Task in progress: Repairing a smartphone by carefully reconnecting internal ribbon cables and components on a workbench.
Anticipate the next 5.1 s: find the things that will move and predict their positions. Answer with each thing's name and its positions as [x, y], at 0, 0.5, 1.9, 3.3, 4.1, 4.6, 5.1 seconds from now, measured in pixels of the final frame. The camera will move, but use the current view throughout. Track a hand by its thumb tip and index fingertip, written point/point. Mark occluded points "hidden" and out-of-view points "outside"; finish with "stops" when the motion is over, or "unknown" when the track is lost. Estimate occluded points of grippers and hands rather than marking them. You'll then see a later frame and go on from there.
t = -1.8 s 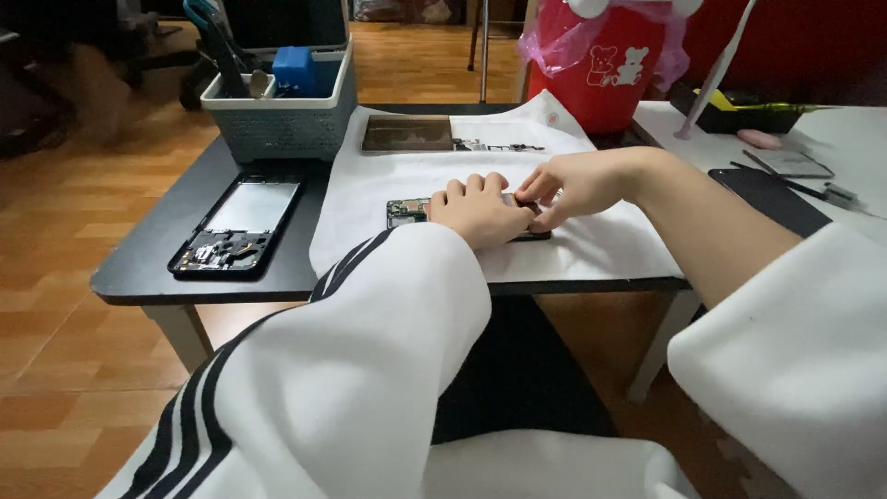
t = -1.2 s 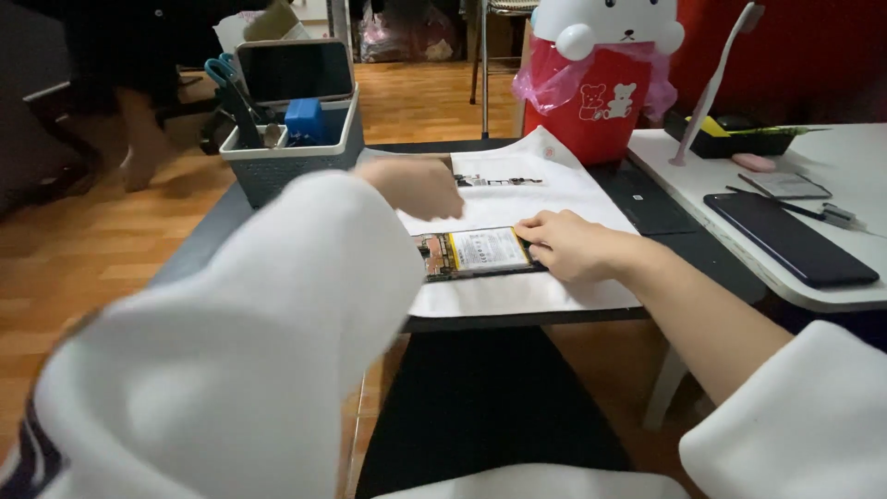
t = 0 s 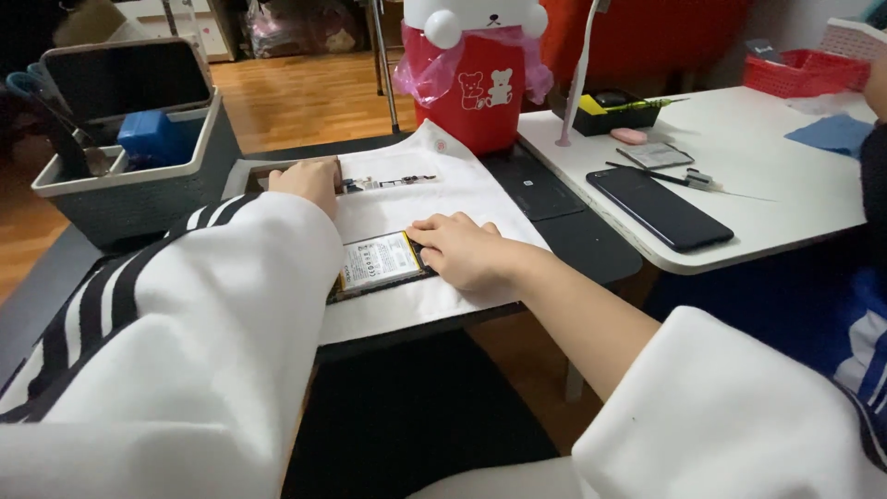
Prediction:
left hand: [324, 188]/[337, 191] [335, 204]/[342, 187] [336, 197]/[336, 172] [413, 273]/[421, 226] [423, 172]/[433, 135] [410, 247]/[416, 220] [396, 264]/[407, 219]
right hand: [425, 247]/[408, 232] [422, 252]/[407, 235] [420, 251]/[403, 236] [421, 268]/[414, 247] [434, 261]/[422, 240] [429, 265]/[420, 247] [469, 247]/[475, 231]

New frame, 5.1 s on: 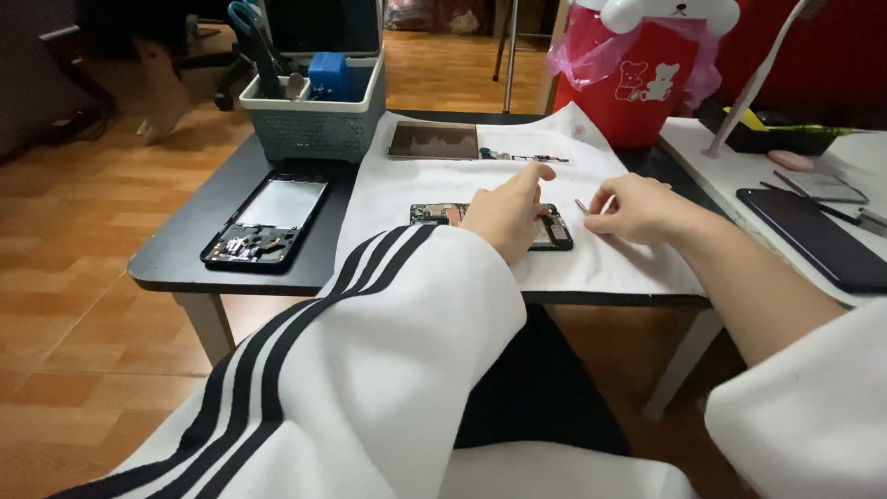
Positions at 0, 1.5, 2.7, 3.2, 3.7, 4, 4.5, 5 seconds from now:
small thin metal screwdriver: [583, 209] [551, 197] [556, 202] [557, 200] [569, 183] [567, 179] stops
left hand: [525, 219]/[548, 177] [535, 199]/[545, 162] [537, 198]/[536, 155] [538, 208]/[538, 151] [537, 200]/[534, 151] [536, 199]/[531, 151] [537, 206]/[527, 145] [544, 201]/[533, 157]
right hand: [585, 225]/[593, 213] [548, 181]/[547, 198] [551, 193]/[547, 198] [552, 193]/[546, 199] [559, 181]/[581, 165] [549, 171]/[554, 183] stops

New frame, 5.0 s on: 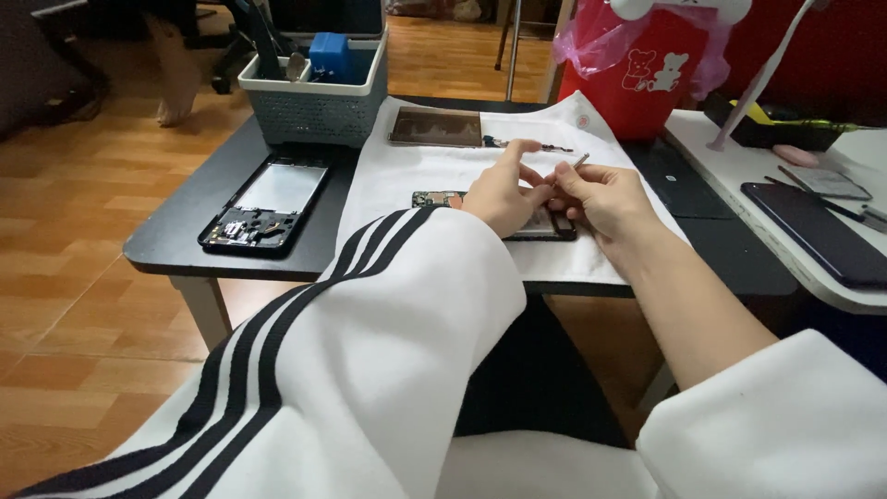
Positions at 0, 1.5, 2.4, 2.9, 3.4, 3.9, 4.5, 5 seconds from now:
left hand: [547, 194]/[537, 149] [541, 198]/[549, 158] [547, 208]/[550, 160] [546, 205]/[549, 164] [545, 207]/[547, 160] [545, 205]/[545, 160] [546, 208]/[545, 159] [545, 211]/[558, 168]

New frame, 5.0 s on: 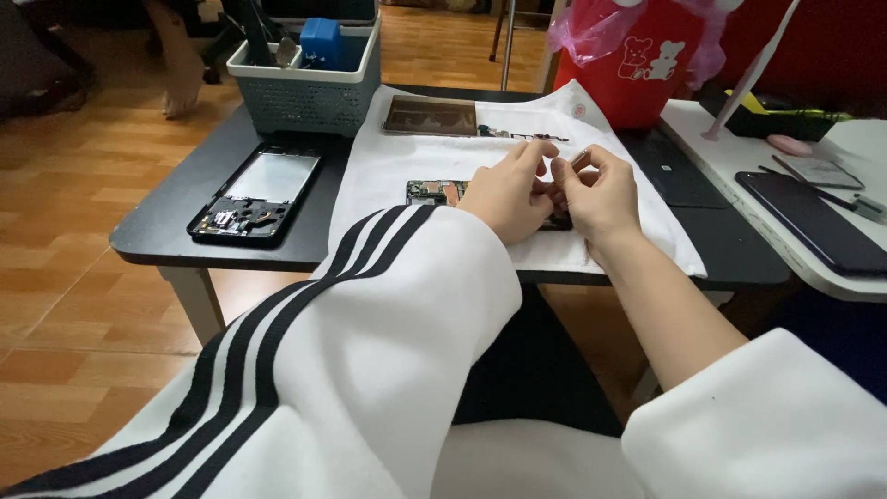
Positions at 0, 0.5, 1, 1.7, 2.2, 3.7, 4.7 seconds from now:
left hand: [540, 201]/[553, 157] [551, 203]/[550, 161] [551, 204]/[553, 178] [558, 206]/[550, 175] [563, 207]/[553, 168] [563, 207]/[548, 170] [567, 208]/[547, 172]

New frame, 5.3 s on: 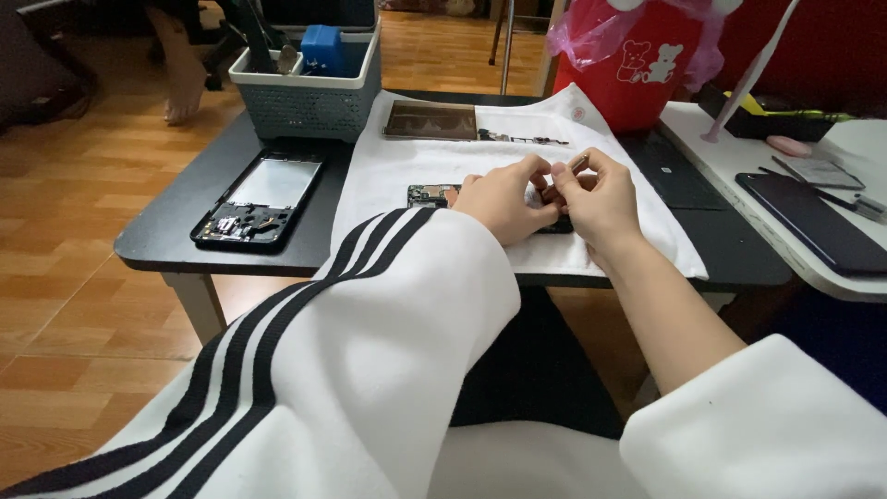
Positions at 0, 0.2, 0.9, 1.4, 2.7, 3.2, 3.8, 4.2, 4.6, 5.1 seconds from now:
left hand: [565, 211]/[547, 176] [564, 212]/[548, 176] [566, 209]/[547, 171] [567, 216]/[548, 166] [568, 209]/[547, 174] [562, 213]/[545, 156] [562, 209]/[555, 167] [557, 207]/[550, 172] [565, 212]/[552, 186] [567, 214]/[548, 189]
right hand: [551, 163]/[556, 177] [552, 163]/[556, 177] [556, 159]/[561, 171] [546, 163]/[560, 174] [550, 161]/[558, 172] [571, 148]/[576, 165] [572, 148]/[578, 163] [573, 149]/[577, 164] [566, 153]/[572, 166] [542, 167]/[552, 173]

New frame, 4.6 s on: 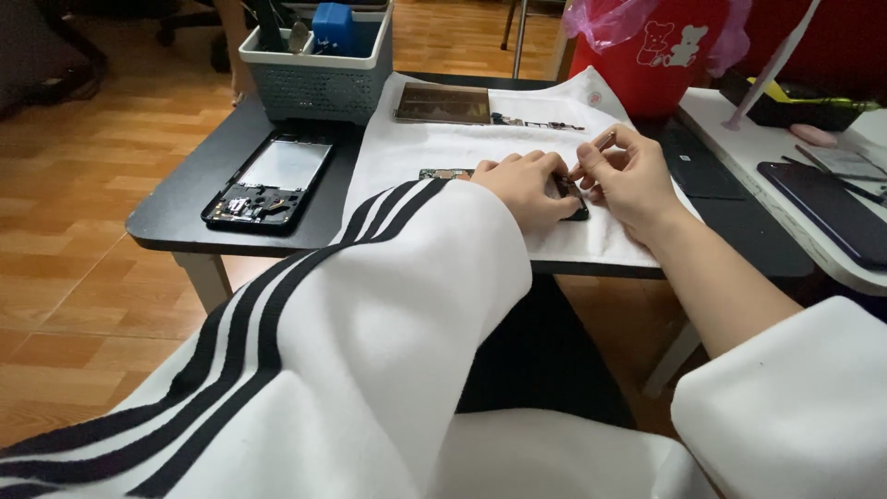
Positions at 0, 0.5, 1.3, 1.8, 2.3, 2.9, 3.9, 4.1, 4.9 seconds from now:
small thin metal screwdriver: [595, 154] [583, 154] [577, 156] [579, 155] [580, 156] [587, 157] [613, 139] [624, 140] [580, 152]
left hand: [576, 201]/[563, 175] [578, 204]/[559, 178] [576, 206]/[555, 185] [574, 209]/[551, 182] [580, 204]/[545, 153] [580, 200]/[553, 175] [579, 203]/[549, 171] [580, 202]/[548, 162] [576, 206]/[554, 164]
right hand: [578, 141]/[584, 154] [554, 155]/[564, 162] [554, 158]/[564, 163] [550, 162]/[561, 168] [555, 157]/[565, 169] [563, 149]/[573, 163] [598, 124]/[595, 146] [630, 124]/[606, 144] [562, 187]/[553, 170]

